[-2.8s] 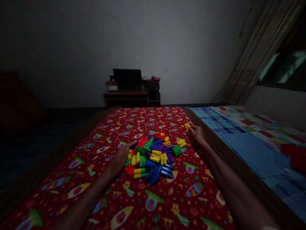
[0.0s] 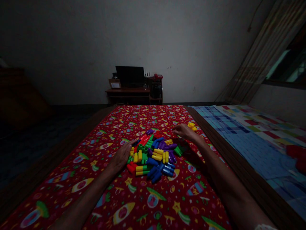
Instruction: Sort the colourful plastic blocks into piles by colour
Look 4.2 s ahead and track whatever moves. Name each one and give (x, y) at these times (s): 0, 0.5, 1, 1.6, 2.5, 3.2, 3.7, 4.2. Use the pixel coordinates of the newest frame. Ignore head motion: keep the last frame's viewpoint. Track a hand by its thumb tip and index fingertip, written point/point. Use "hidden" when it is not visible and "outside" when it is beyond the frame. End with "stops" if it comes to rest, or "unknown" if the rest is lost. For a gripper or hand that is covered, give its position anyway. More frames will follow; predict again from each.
yellow plastic block: (169, 142) (183, 126) (186, 131) (186, 131) hidden hidden hidden hidden
yellow plastic block: (157, 155) (157, 155) (157, 155) (156, 156) (202, 135) hidden hidden hidden
yellow plastic block: (165, 157) (165, 157) (165, 157) (165, 157) (165, 157) (192, 126) hidden hidden
right hand: (173, 133)/(171, 134) (184, 128)/(183, 125) (169, 142)/(167, 143) (155, 161)/(151, 157) (173, 136)/(173, 138) (191, 129)/(190, 126) (183, 133)/(180, 133) (188, 128)/(193, 122)

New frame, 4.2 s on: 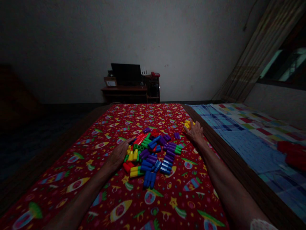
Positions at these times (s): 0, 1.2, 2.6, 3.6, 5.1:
yellow plastic block: (133, 155) (153, 135) hidden hidden hidden
yellow plastic block: (129, 149) (125, 149) (185, 124) hidden hidden
left hand: (128, 144)/(134, 139) (129, 146)/(128, 138) (122, 142)/(125, 138) (121, 142)/(125, 139) (122, 140)/(129, 140)
right hand: (184, 126)/(190, 120) (155, 132)/(150, 130) (184, 125)/(179, 123) (160, 134)/(154, 134) (164, 138)/(160, 138)

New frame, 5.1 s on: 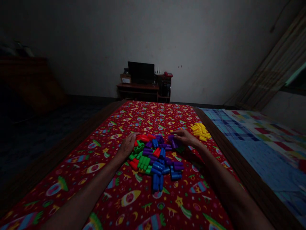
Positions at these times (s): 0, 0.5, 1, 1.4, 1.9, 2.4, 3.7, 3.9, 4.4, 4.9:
purple plastic block: (173, 141) (183, 130) (180, 130) (181, 130) (181, 130) hidden hidden hidden hidden hidden
purple plastic block: (167, 147) (167, 147) (167, 147) (168, 145) (174, 127) (174, 127) hidden hidden hidden hidden
purple plastic block: (159, 139) (159, 139) (159, 139) (159, 139) (159, 136) (178, 130) hidden hidden hidden hidden
purple plastic block: hidden (161, 142) (161, 142) (161, 142) (161, 142) (161, 142) (166, 130) (175, 126) (179, 130) hidden
right hand: (174, 137)/(169, 137) (180, 133)/(179, 134) (181, 131)/(179, 124) (169, 149)/(169, 148) (164, 148)/(159, 142) (177, 126)/(174, 122) (170, 130)/(166, 125) (176, 125)/(174, 121) (153, 137)/(152, 138) (181, 122)/(180, 123)

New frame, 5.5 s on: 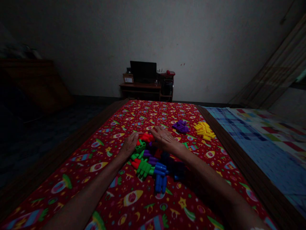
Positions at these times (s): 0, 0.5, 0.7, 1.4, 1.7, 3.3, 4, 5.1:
purple plastic block: (151, 145) (160, 130) (164, 125) hidden hidden hidden hidden hidden
purple plastic block: (148, 154) (148, 154) (148, 154) (147, 155) (158, 135) hidden hidden hidden
purple plastic block: (153, 161) (153, 161) (153, 161) (153, 161) (153, 161) (148, 171) (144, 165) (185, 125)
right hand: (152, 145)/(147, 135) (152, 149)/(152, 146) (163, 128)/(161, 127) (146, 158)/(148, 156) (158, 139)/(154, 136) (148, 169)/(149, 164) (148, 164)/(149, 163) (187, 122)/(186, 124)

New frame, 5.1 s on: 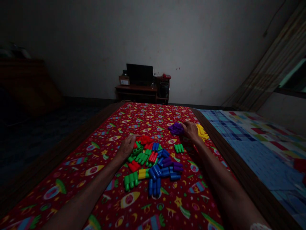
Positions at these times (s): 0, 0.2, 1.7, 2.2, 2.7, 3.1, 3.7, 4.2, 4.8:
purple plastic block: (178, 167) (178, 167) hidden (181, 126) hidden hidden hidden hidden hidden
green plastic block: (179, 148) (179, 148) (179, 148) (179, 148) (179, 148) (173, 150) (162, 154) (206, 154) (210, 158)
green plastic block: (137, 151) (137, 151) (137, 151) (137, 151) (137, 151) (137, 151) (146, 159) (141, 153) (148, 155)
left hand: (135, 136)/(141, 137) (135, 136)/(140, 137) (135, 136)/(141, 137) (135, 136)/(140, 137) (135, 136)/(140, 135) (140, 138)/(145, 137) (150, 149)/(153, 147) (137, 151)/(140, 148) (136, 153)/(140, 146)
right hand: (182, 124)/(181, 126) (181, 133)/(181, 138) (164, 170)/(161, 167) (180, 123)/(177, 124) (179, 136)/(176, 137) (159, 153)/(156, 142) (165, 155)/(161, 146) (208, 153)/(206, 148) (150, 150)/(146, 148)

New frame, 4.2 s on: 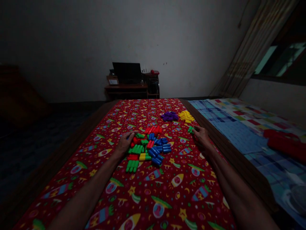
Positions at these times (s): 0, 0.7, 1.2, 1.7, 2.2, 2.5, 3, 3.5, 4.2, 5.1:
green plastic block: (140, 135) (146, 136) (190, 129) (189, 130) hidden hidden hidden hidden hidden hidden
green plastic block: (137, 149) (137, 149) (137, 149) (137, 149) (148, 136) (185, 122) (188, 129) (188, 129) (188, 129) hidden
green plastic block: (144, 142) (144, 142) (144, 142) (144, 142) (144, 142) (144, 142) (144, 142) (144, 142) (144, 142) (187, 127)
left hand: (136, 133)/(138, 133) (136, 136)/(138, 132) (133, 133)/(135, 130) (132, 133)/(132, 127) (134, 134)/(135, 130) (135, 135)/(136, 131) (136, 135)/(137, 131) (137, 135)/(138, 132) (140, 136)/(141, 134) (135, 136)/(137, 133)
right hand: (192, 129)/(191, 126) (147, 133)/(144, 132) (193, 127)/(190, 125) (149, 147)/(149, 147) (146, 143)/(145, 135) (182, 125)/(182, 121) (185, 119)/(184, 121) (151, 143)/(150, 143) (142, 145)/(141, 140) (187, 129)/(186, 128)

